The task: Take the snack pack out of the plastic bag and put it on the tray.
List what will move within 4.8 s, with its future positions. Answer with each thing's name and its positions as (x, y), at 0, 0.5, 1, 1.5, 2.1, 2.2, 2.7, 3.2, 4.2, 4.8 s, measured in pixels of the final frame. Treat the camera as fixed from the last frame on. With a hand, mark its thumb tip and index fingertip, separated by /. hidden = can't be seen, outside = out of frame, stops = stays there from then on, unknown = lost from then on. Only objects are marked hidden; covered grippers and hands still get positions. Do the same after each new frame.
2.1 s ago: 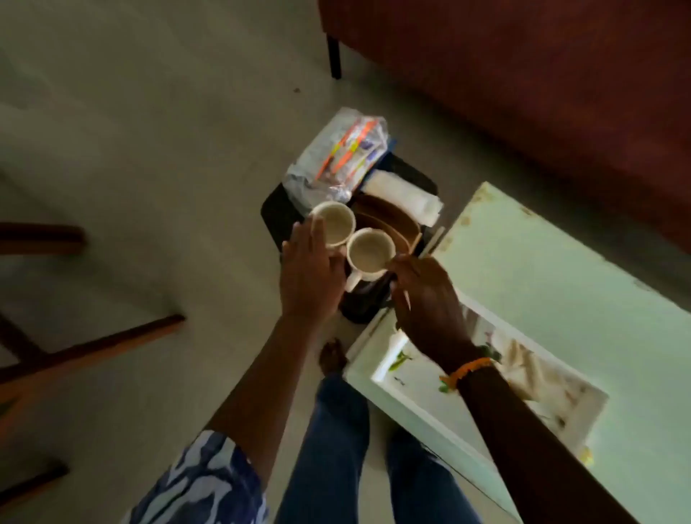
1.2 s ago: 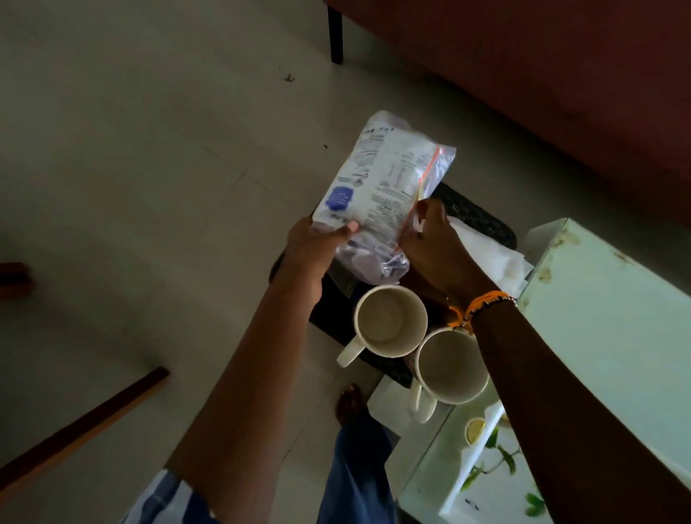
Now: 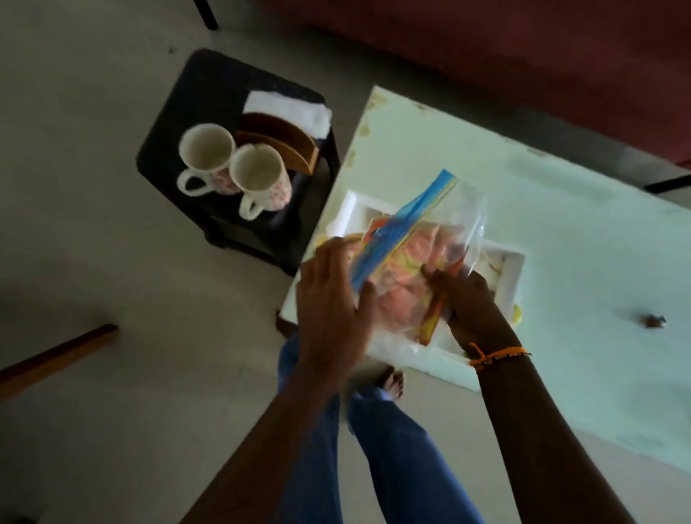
clear zip bag with blue seal: (405, 265) (414, 295) (471, 303) (485, 328) (509, 324) (515, 323) (524, 324) (512, 318) (491, 329) (495, 335)
orange Kurkure snack pack: hidden hidden (448, 309) (429, 318) (538, 323) (572, 317) (584, 292) (527, 283) stops
orange Kurkure snack pack: hidden hidden hidden hidden hidden hidden hidden hidden (510, 324) (540, 354)
left hand: (374, 279)/(364, 253) (397, 307)/(408, 291) (418, 297)/(418, 310) (419, 310)/(424, 337) (479, 330)/(488, 343) (478, 337)/(488, 348) (459, 342)/(466, 351) (450, 335)/(450, 345) (450, 343)/(457, 350) (425, 334)/(433, 342)
right hand: (424, 271)/(426, 262) (431, 269)/(432, 258) (519, 305)/(532, 266) (435, 293)/(434, 282) (564, 343)/(557, 298) (593, 348)/(600, 303) (583, 323)/(602, 290) (551, 340)/(555, 315) (526, 334)/(517, 309) (519, 380)/(534, 368)

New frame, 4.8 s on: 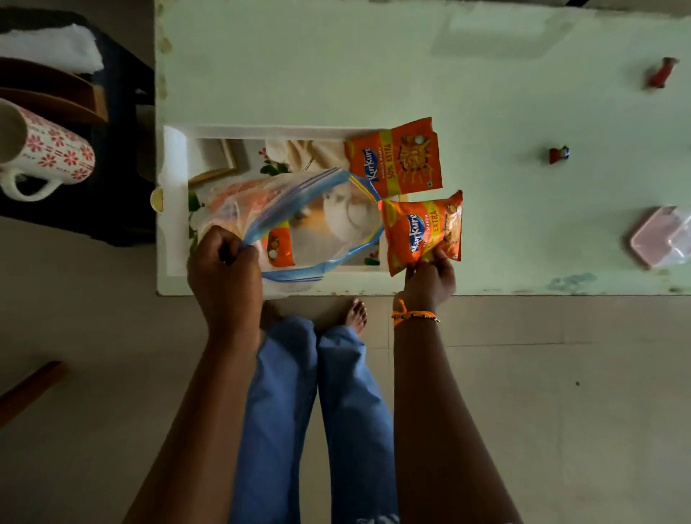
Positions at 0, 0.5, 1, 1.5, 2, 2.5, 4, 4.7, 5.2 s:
clear zip bag with blue seal: (283, 225) (282, 218) (255, 216) (95, 262) (159, 236) (190, 214) (126, 256) (175, 242) (190, 241)
orange Kurkure snack pack: (422, 230) (393, 224) stops
orange Kurkure snack pack: hidden hidden (267, 227) (260, 213) (253, 197) (341, 139) (303, 139) stops
orange Kurkure snack pack: hidden hidden (214, 236) (164, 259) (115, 282) (148, 266) (172, 246) (315, 234) (314, 233)
left hand: (251, 255)/(245, 260) (256, 249)/(250, 254) (205, 252)/(194, 255) (70, 283)/(28, 318) (206, 242)/(193, 249) (236, 235)/(233, 230) (185, 270)/(166, 279) (196, 256)/(192, 246) (239, 242)/(220, 218)
right hand: (414, 266)/(429, 248) (382, 265)/(388, 253) (267, 218)/(273, 207) (166, 236)/(166, 250) (275, 204)/(256, 199) (369, 143)/(352, 137) (182, 238)/(187, 225) (313, 231)/(325, 209) (280, 330)/(281, 299)

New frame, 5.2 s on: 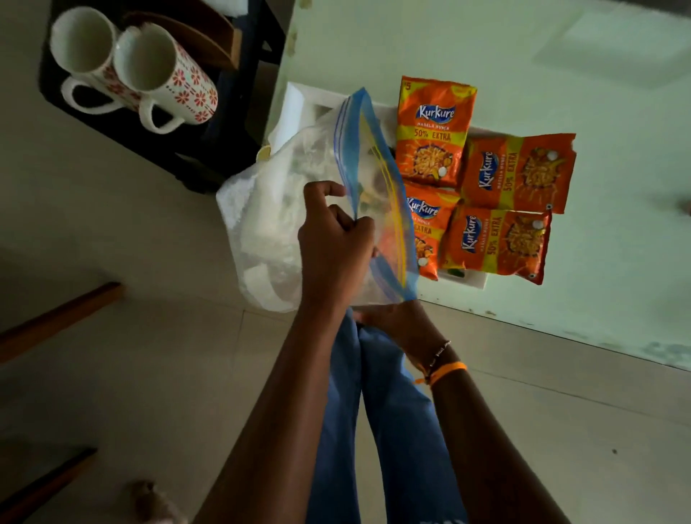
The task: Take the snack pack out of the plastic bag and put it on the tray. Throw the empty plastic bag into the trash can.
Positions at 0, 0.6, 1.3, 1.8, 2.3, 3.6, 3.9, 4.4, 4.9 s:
clear zip bag with blue seal: (313, 211) (396, 248) (418, 239) (436, 256) (502, 191) outside outside outside outside
left hand: (359, 224)/(349, 195) (330, 206)/(337, 225) (352, 238)/(359, 169) (425, 195)/(428, 153) (471, 204)/(477, 178) outside outside outside outside
right hand: (357, 320)/(362, 288) (452, 206)/(449, 212) (488, 264)/(499, 225) (475, 278)/(482, 224) (551, 218)/(613, 195) outside outside outside outside

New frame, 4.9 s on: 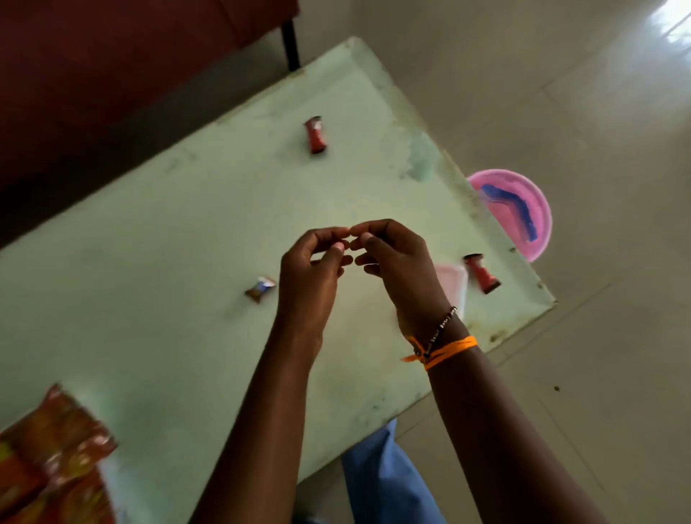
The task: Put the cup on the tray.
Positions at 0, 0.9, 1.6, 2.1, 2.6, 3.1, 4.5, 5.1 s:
left hand: (338, 245)/(354, 231) outside outside outside outside outside outside outside
right hand: (363, 236)/(349, 232) outside outside outside outside outside outside outside/(32, 515)

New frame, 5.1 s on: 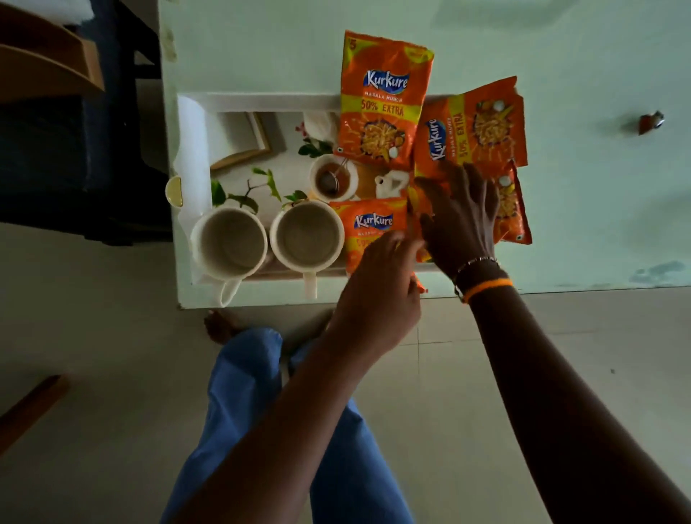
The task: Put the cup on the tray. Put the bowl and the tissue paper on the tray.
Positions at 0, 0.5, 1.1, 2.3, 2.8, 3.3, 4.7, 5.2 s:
orange Kurkure snack pack: (486, 214) (469, 223) stops
orange Kurkure snack pack: (376, 238) (378, 242) (360, 254) stops
brown wooden tissue holder: (45, 59) (45, 59) (45, 59) (267, 163) (267, 188) stops
folded white tissue paper: (59, 9) (59, 9) (59, 9) (59, 9) (59, 9) (59, 9) (255, 167) (250, 178)
left hand: (411, 274)/(425, 238) (410, 302)/(416, 239) (25, 172)/(14, 140) (160, 180)/(169, 143) (198, 199)/(217, 188) (154, 166)/(174, 154) (201, 176)/(191, 156) (198, 189)/(201, 157)
right hand: (419, 208)/(419, 180) (422, 222)/(431, 190) (110, 179)/(96, 180) (276, 171)/(273, 128) (275, 186)/(269, 149) (208, 133)/(220, 107) (291, 166)/(292, 141) (319, 175)/(317, 158)

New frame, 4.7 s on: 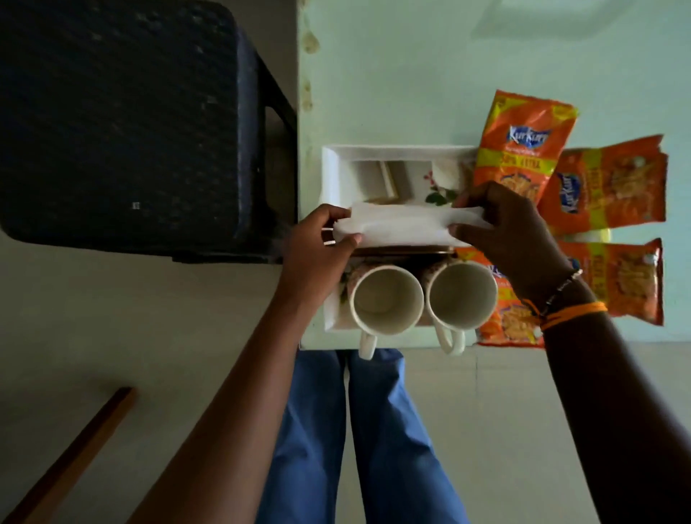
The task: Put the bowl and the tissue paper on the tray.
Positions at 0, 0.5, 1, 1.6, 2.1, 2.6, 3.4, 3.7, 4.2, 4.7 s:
orange Kurkure snack pack: (610, 279) (610, 279) (610, 279) (610, 279) (585, 277) outside stops
orange Kurkure snack pack: (510, 308) (510, 308) (510, 308) (514, 289) (493, 289) (668, 177) stops
folded white tissue paper: (408, 225) (408, 238) (440, 239) stops
white printed serving tray: (453, 236) (453, 236) (453, 236) (453, 236) (453, 236) (453, 236) (465, 238) (521, 195) (641, 124) (662, 112)
left hand: (358, 234)/(353, 215) (355, 246)/(356, 214) (456, 229)/(457, 196) (556, 322)/(567, 267) (525, 326)/(547, 275) (488, 369)/(507, 375) (340, 321)/(331, 286) (382, 275)/(381, 245) (495, 203)/(490, 171) (523, 222)/(519, 199)
right hand: (449, 227)/(450, 202) (470, 234)/(467, 216) (520, 216)/(516, 173) (549, 228)/(554, 185) (562, 276)/(558, 247) (597, 328)/(612, 309) (568, 326)/(583, 309) (619, 298)/(621, 276) outside outside

